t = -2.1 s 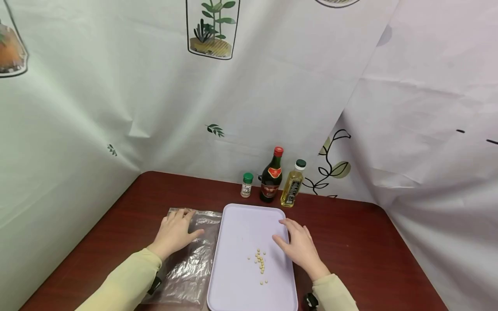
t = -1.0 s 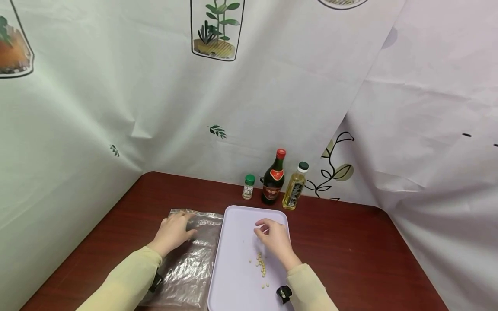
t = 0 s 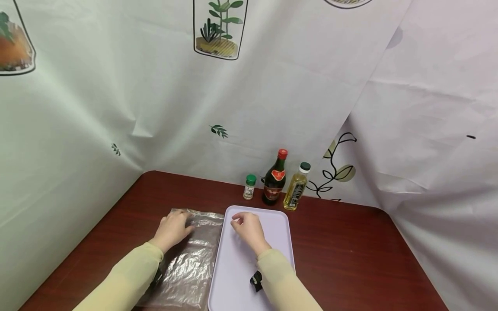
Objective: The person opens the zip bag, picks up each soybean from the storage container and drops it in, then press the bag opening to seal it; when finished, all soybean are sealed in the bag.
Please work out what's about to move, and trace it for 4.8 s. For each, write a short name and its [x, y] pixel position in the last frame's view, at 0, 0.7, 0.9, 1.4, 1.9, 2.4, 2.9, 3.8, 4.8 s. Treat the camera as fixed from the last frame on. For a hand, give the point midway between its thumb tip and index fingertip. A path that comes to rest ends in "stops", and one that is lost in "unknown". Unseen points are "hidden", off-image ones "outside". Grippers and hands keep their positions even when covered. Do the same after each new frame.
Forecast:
clear plastic zip bag: [188, 262] [186, 263] [187, 262] [186, 261] [184, 263] [180, 260] [181, 261] [184, 267] [187, 246]
left hand: [187, 225] [186, 219] [185, 217] [179, 210] [178, 215] [176, 211] [187, 210] [210, 225] [228, 233]
right hand: [228, 223] [217, 224] [217, 223] [214, 221] [218, 226] [216, 225] [216, 226] [216, 237] [227, 235]

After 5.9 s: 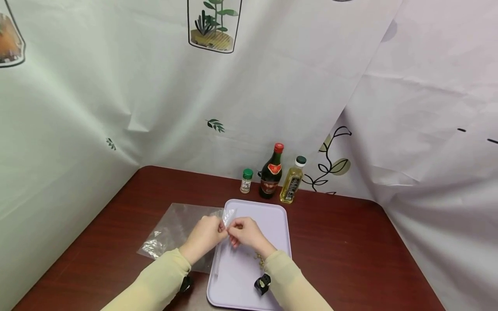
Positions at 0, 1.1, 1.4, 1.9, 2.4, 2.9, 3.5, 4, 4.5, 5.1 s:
clear plastic zip bag: [187, 237] [189, 237] [191, 230] [193, 236] [197, 237] [200, 237] [202, 236] [207, 236] [202, 241] [204, 240]
left hand: [218, 235] [218, 238] [210, 231] [202, 232] [197, 231] [192, 228] [191, 227] [193, 229] [200, 236] [197, 233]
right hand: [224, 236] [228, 237] [233, 238] [238, 240] [245, 242] [245, 245] [249, 248] [254, 248] [250, 239] [267, 245]

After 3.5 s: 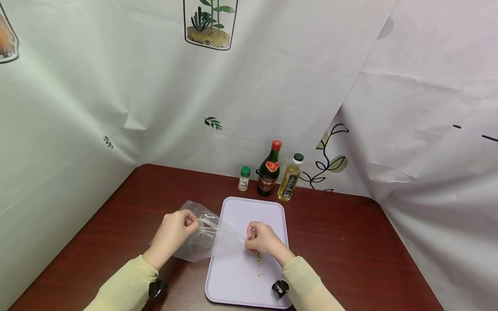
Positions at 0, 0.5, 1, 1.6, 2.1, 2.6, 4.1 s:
left hand: [189, 225] [190, 227] [198, 234] stops
right hand: [246, 245] [252, 245] [248, 237] [265, 242] [261, 250] [258, 243] [252, 242]

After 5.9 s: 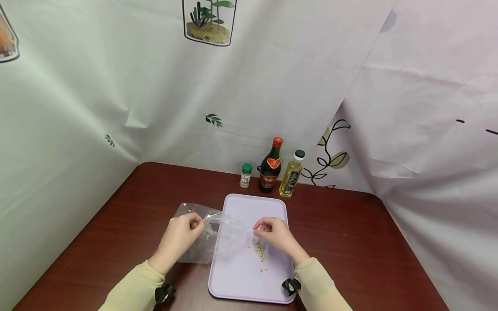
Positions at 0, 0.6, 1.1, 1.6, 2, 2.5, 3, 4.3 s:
right hand: [251, 234] [246, 235] [251, 235] [255, 245] [254, 247] [255, 248] [256, 245] [253, 235]

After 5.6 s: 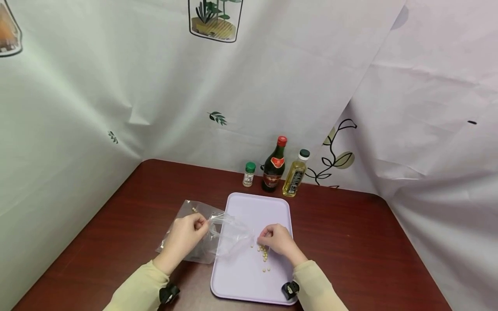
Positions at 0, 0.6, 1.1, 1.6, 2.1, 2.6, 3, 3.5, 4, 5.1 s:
yellow soybean: [258, 241] [257, 229] [255, 229] hidden hidden hidden hidden hidden hidden hidden
yellow soybean: [251, 246] [251, 246] [251, 246] [251, 246] [251, 246] [252, 247] [252, 248] [259, 236] [254, 233] hidden
right hand: [257, 244] [255, 233] [252, 232] [256, 233] [252, 245] [250, 249] [250, 250] [257, 241] [252, 236] [256, 246]

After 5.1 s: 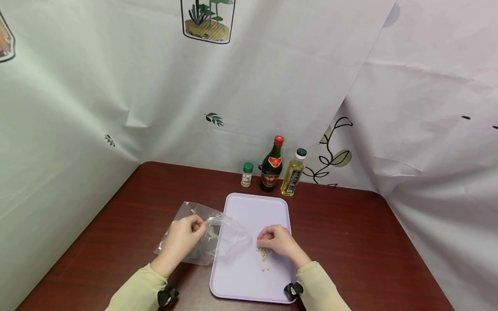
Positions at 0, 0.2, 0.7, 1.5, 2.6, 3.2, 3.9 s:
yellow soybean: hidden [259, 249] [259, 249] [255, 235] hidden hidden hidden
right hand: [255, 245] [255, 251] [257, 253] [253, 239] [251, 237] [261, 250] [266, 256]

